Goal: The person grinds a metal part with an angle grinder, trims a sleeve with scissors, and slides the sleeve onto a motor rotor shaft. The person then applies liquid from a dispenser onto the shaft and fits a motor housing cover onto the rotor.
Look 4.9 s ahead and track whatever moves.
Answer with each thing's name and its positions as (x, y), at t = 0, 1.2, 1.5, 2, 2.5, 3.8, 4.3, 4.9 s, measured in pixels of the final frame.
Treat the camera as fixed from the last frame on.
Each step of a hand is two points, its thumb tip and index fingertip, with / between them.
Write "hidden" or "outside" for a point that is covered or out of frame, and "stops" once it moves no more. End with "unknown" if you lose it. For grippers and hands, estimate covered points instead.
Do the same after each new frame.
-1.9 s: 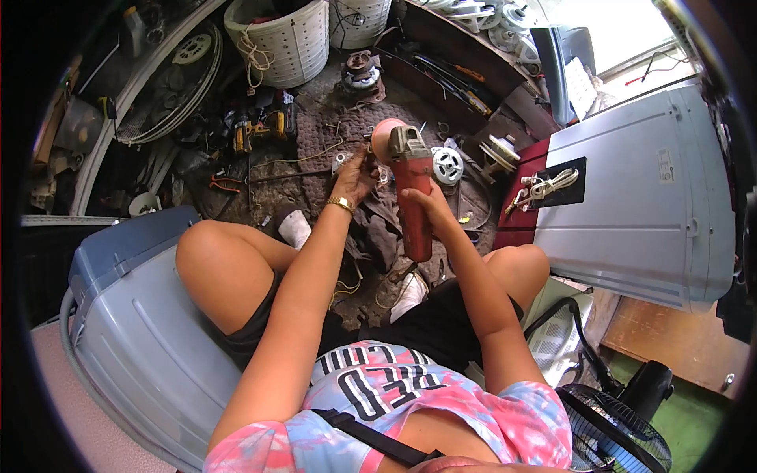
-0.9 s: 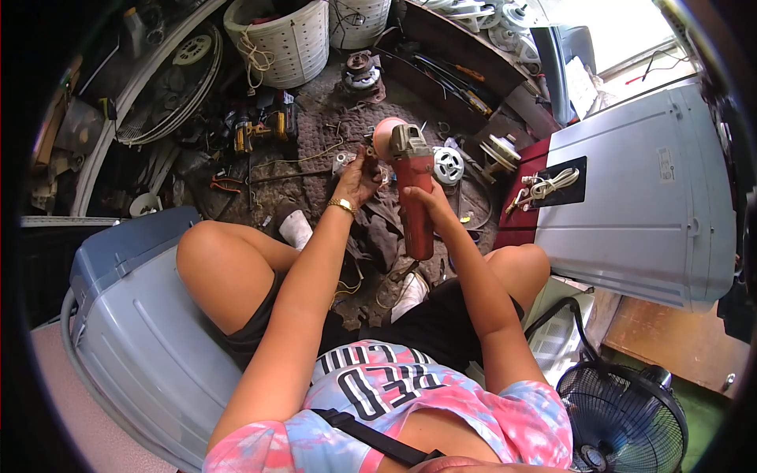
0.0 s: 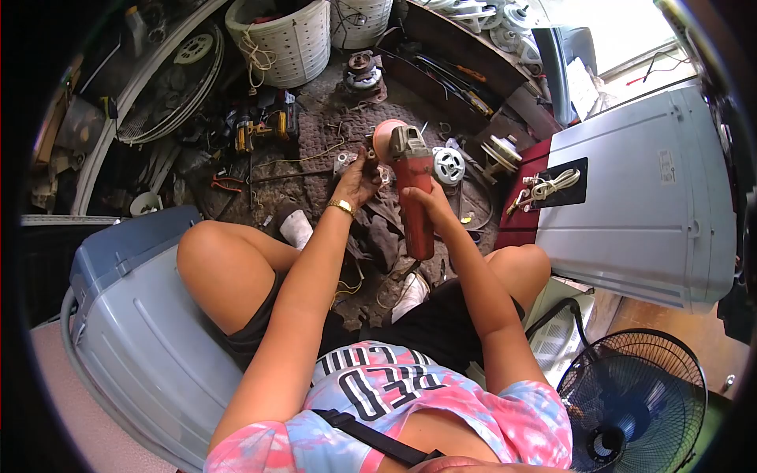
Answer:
red angle grinder: (414, 184) (413, 185) (411, 185) (411, 186) (411, 186) (413, 184) (410, 186) (442, 176)
left hand: (361, 145)/(370, 156) (356, 142)/(369, 154) (359, 142)/(370, 154) (360, 145)/(369, 155) (355, 147)/(365, 154) (359, 147)/(367, 153) (368, 157)/(373, 160) (422, 258)/(411, 238)
right hand: (406, 193)/(408, 179) (406, 194)/(409, 180) (404, 195)/(407, 181) (405, 195)/(406, 182) (405, 196)/(408, 181) (405, 194)/(408, 180) (404, 195)/(406, 181) (436, 176)/(435, 169)

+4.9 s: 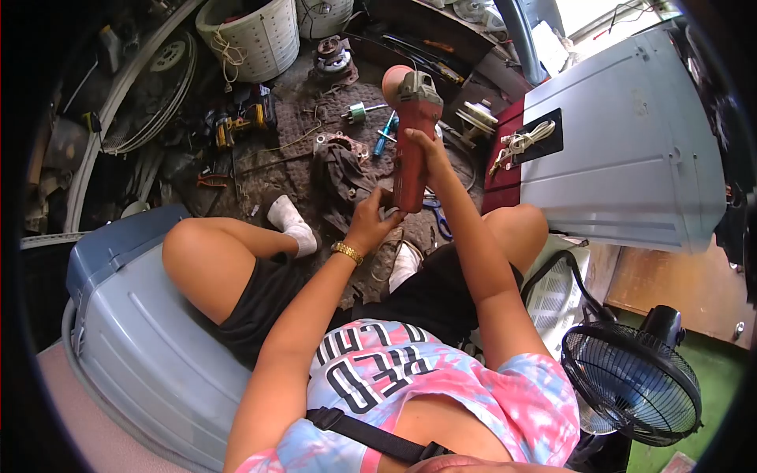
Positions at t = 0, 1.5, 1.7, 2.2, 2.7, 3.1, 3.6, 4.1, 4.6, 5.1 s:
red angle grinder: (414, 132) (317, 123) (314, 129) (319, 128) (397, 111) (454, 155) (461, 261) (460, 246) (466, 255) (467, 245)
left hand: (405, 215)/(393, 198) (347, 177)/(344, 171) (345, 186)/(334, 173) (350, 181)/(339, 166) (382, 203)/(368, 175) (399, 212)/(406, 181) (369, 232)/(364, 207) (381, 223)/(378, 205) (354, 183)/(352, 169) (323, 144)/(326, 128)
right hand: (408, 132)/(408, 129) (457, 354)/(450, 359) (460, 352)/(455, 355) (451, 355)/(449, 357) (389, 150)/(413, 135) (442, 167)/(459, 152) (455, 268)/(459, 264) (451, 262)/(466, 254) (453, 259)/(477, 258) (449, 257)/(474, 252)

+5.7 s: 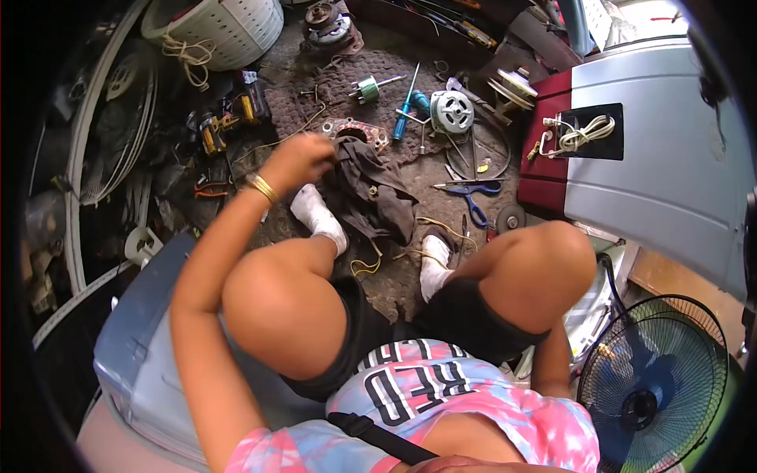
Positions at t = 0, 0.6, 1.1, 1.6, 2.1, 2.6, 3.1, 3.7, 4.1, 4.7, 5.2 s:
small beige sleeve: hidden hidden (329, 159) (314, 157) (300, 158) (297, 155) (291, 155) (294, 152) (301, 155) (289, 156) (256, 147)
blue-handled scissors: (471, 194) (471, 194) (471, 194) (471, 194) (471, 194) (463, 184) (460, 188) (466, 165) (354, 147) (347, 166) (343, 167)
left hand: (327, 168)/(329, 159) (367, 193)/(366, 181) (329, 166)/(331, 152) (306, 153)/(317, 162) (295, 144)/(302, 168) (288, 145)/(296, 168) (286, 145)/(292, 169) (289, 147)/(299, 158) (293, 146)/(301, 165) (285, 150)/(293, 158) (261, 146)/(260, 139)
right hand: (508, 265)/(523, 236) (372, 167)/(375, 160) (335, 159)/(335, 154) (326, 159)/(326, 162) (463, 189)/(452, 169) (469, 182)/(459, 173) (463, 181)/(458, 173) (457, 168)/(454, 160) (352, 145)/(349, 134) (325, 163)/(335, 167) (307, 136)/(320, 161)

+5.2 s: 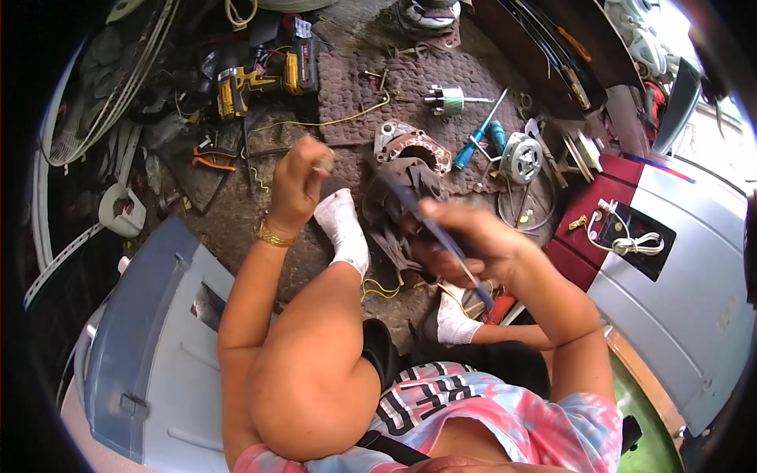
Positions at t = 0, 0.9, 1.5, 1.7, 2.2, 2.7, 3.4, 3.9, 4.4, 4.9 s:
small beige sleeve: (323, 164) (319, 165) (327, 162) (326, 163) (319, 164) (323, 164) (323, 176) (315, 176) (297, 175) (303, 173)
blue-handled scissors: (435, 231) (379, 167) (382, 172) (384, 161) (389, 163) (391, 177) (364, 166) (355, 184) (390, 175) (365, 192)
left hand: (335, 171)/(329, 151) (303, 151)/(324, 179) (330, 167)/(330, 155) (328, 171)/(331, 158) (325, 171)/(326, 155) (332, 167)/(327, 158) (330, 184)/(332, 168) (317, 182)/(321, 178) (272, 169)/(310, 192) (276, 164)/(310, 188)
right hand: (426, 198)/(438, 246) (377, 192)/(379, 170) (388, 189)/(382, 164) (392, 180)/(389, 155) (381, 183)/(385, 164) (381, 195)/(389, 181) (356, 186)/(358, 166) (345, 200)/(342, 177) (373, 186)/(373, 176) (360, 203)/(351, 179)

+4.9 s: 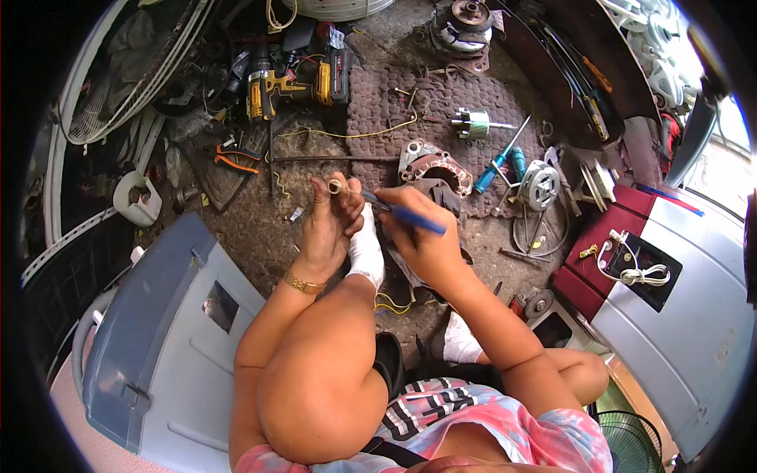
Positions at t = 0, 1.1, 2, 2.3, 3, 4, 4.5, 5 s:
small beige sleeve: (335, 187) (414, 194) (538, 142) (518, 121) (461, 129) (405, 192) (412, 217) (394, 215)
blue-handled scissors: (393, 210) (478, 283) stops
green motor rotor with shaft: (477, 124) (477, 124) (477, 120) (440, 135) (388, 160) (385, 188) (393, 217) (391, 215)
left hand: (309, 175)/(341, 202) (407, 190)/(415, 202) (475, 139)/(477, 103) (449, 158)/(430, 111) (400, 184)/(378, 132) (392, 215)/(385, 168) (390, 230)/(384, 191) (389, 233)/(386, 198)
right hand: (389, 222)/(382, 198) (420, 201)/(433, 195) (539, 142)/(538, 137) (524, 126)/(520, 115) (468, 132)/(464, 121) (447, 207)/(441, 185) (439, 231)/(444, 215) (498, 175)/(501, 145)

